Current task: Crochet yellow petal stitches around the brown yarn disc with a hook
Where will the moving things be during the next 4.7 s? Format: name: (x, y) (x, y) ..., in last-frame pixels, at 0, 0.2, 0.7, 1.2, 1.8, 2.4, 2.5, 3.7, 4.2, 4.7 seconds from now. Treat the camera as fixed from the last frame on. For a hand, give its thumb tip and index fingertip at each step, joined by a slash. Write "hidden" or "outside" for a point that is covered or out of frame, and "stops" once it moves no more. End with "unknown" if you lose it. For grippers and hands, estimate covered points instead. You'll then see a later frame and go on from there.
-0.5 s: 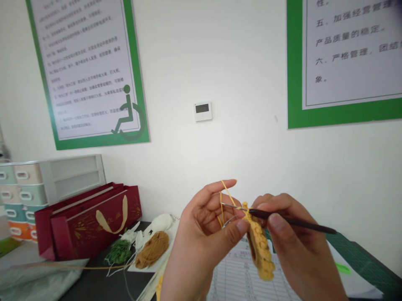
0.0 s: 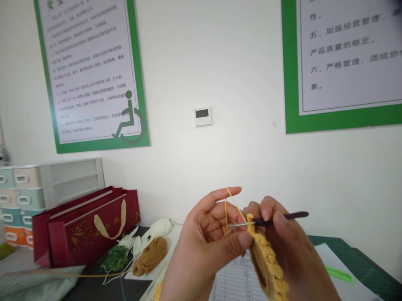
dark-handled crochet hook: (271, 220) (275, 220) (285, 214) (298, 214) (330, 234) (313, 258) (308, 256) (292, 265) (273, 249) (276, 237)
brown crocheted disc with yellow petals: (267, 266) (272, 266) (274, 267) (268, 269) (263, 266) (262, 238) (258, 235) (259, 223) (259, 226) (263, 218)
left hand: (265, 236)/(242, 190) (273, 241)/(246, 192) (271, 239)/(249, 199) (271, 240)/(251, 203) (270, 239)/(251, 204) (262, 225)/(241, 195) (260, 223)/(241, 193) (243, 222)/(247, 205) (249, 215)/(245, 200) (264, 217)/(244, 190)
right hand: (277, 216)/(268, 224) (266, 225)/(259, 221) (283, 215)/(278, 218) (297, 213)/(288, 220) (310, 228)/(305, 231) (281, 243)/(287, 245) (270, 239)/(282, 242) (267, 231)/(254, 231) (263, 233)/(257, 236) (277, 233)/(285, 246)

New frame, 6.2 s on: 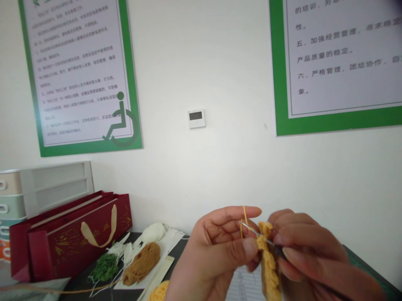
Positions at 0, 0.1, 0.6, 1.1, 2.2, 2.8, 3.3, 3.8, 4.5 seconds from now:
dark-handled crochet hook: hidden (319, 252) (307, 226) (313, 227) (274, 254) (318, 242) (319, 243) (309, 233) (316, 242)
brown crocheted disc with yellow petals: (269, 266) (268, 264) (252, 267) (252, 268) (256, 268) (248, 267) stops
left hand: (266, 243)/(259, 213) (260, 242)/(256, 212) (247, 219)/(253, 204) (247, 247)/(246, 230) (259, 244)/(252, 221) (241, 237)/(236, 212) (244, 238)/(239, 213) (243, 238)/(239, 217) (245, 237)/(242, 216)

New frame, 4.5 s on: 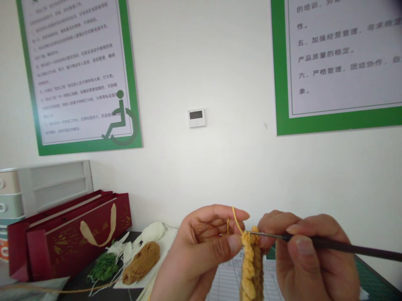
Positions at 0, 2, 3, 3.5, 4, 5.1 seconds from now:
dark-handled crochet hook: (320, 242) hidden (304, 246) (298, 235) hidden (313, 219)
brown crocheted disc with yellow petals: (252, 268) (266, 269) (254, 254) (250, 259) (272, 270) (252, 266)
left hand: (248, 238)/(244, 216) (256, 254)/(253, 217) (253, 233)/(245, 215) (245, 227)/(243, 215) (275, 249)/(257, 210) (249, 230)/(240, 205)

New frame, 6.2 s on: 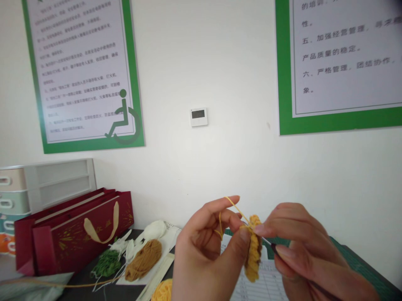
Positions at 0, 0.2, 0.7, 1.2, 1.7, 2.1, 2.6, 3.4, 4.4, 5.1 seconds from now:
dark-handled crochet hook: (292, 266) (299, 260) (296, 266) (290, 220) (326, 255) (306, 219) (282, 256) (301, 240) (312, 216) (327, 237)
brown crocheted disc with yellow petals: (254, 249) (259, 246) (259, 245) (255, 256) (272, 256) (253, 253) (264, 240) (259, 262) (261, 265) (255, 263)
left hand: (253, 226)/(237, 200) (257, 226)/(236, 198) (251, 219)/(235, 197) (253, 222)/(241, 200) (260, 237)/(253, 206) (255, 233)/(250, 216) (266, 237)/(254, 205) (255, 226)/(244, 202) (256, 227)/(249, 207) (248, 220)/(247, 215)
right hand: (274, 248)/(279, 259) (276, 246)/(285, 249) (276, 254)/(280, 258) (275, 213)/(278, 227) (296, 246)/(302, 249) (301, 221)/(296, 231) (275, 242)/(278, 236) (269, 228)/(280, 232) (296, 219)/(293, 219) (295, 234)/(293, 232)

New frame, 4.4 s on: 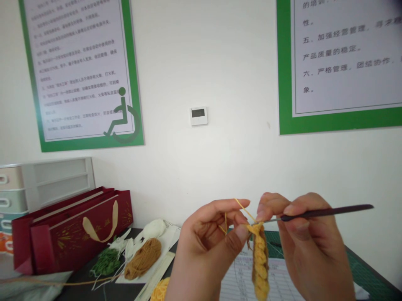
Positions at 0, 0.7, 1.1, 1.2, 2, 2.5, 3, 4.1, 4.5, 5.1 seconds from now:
dark-handled crochet hook: (311, 214) (326, 234) (321, 252) (327, 246) (320, 215) (311, 219) (313, 219) (329, 229) (325, 229) (320, 228)
brown crocheted disc with yellow petals: (260, 263) (254, 260) (255, 258) (254, 259) (256, 257) (247, 264) (250, 270) (252, 267) (255, 271) (254, 271)
left hand: (256, 225)/(248, 205) (248, 218)/(247, 213) (245, 217)/(247, 212) (245, 217)/(248, 212) (250, 226)/(252, 205) (252, 230)/(254, 215) (244, 238)/(254, 221) (243, 226)/(246, 210) (247, 228)/(249, 208) (247, 229)/(247, 207)
right hand: (295, 217)/(292, 217) (295, 231)/(292, 230) (285, 243)/(284, 241) (289, 240)/(289, 238) (297, 224)/(291, 223) (283, 229)/(276, 231) (281, 229)/(275, 230) (286, 233)/(279, 234) (290, 233)/(283, 234) (291, 238)/(285, 237)

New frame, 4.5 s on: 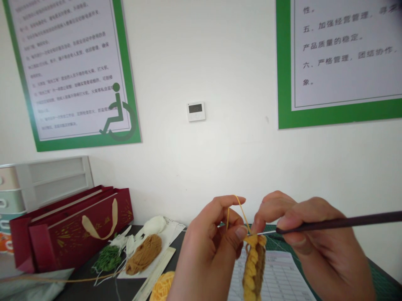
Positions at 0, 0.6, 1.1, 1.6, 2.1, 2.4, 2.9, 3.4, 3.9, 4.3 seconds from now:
dark-handled crochet hook: (327, 224) (322, 223) (327, 251) (320, 271) (296, 275) (297, 251) (276, 256) (291, 205) (274, 238) (317, 220)
brown crocheted disc with yellow petals: (254, 268) (253, 267) (252, 267) (247, 264) (251, 257) (254, 241) (253, 233) (260, 252) (263, 253) (262, 258)
left hand: (245, 223)/(248, 203) (246, 225)/(246, 203) (246, 224)/(244, 203) (246, 222)/(240, 202) (248, 221)/(233, 195) (248, 215)/(229, 191) (248, 216)/(229, 186) (252, 217)/(238, 190) (266, 230)/(256, 199) (254, 234)/(253, 204)
right hand: (290, 229)/(283, 230) (291, 233)/(285, 232) (285, 250)/(274, 245) (269, 248)/(267, 259) (269, 242)/(268, 255) (265, 231)/(267, 234) (255, 239)/(254, 242) (278, 207)/(275, 221) (267, 240)/(276, 243) (310, 229)/(302, 225)

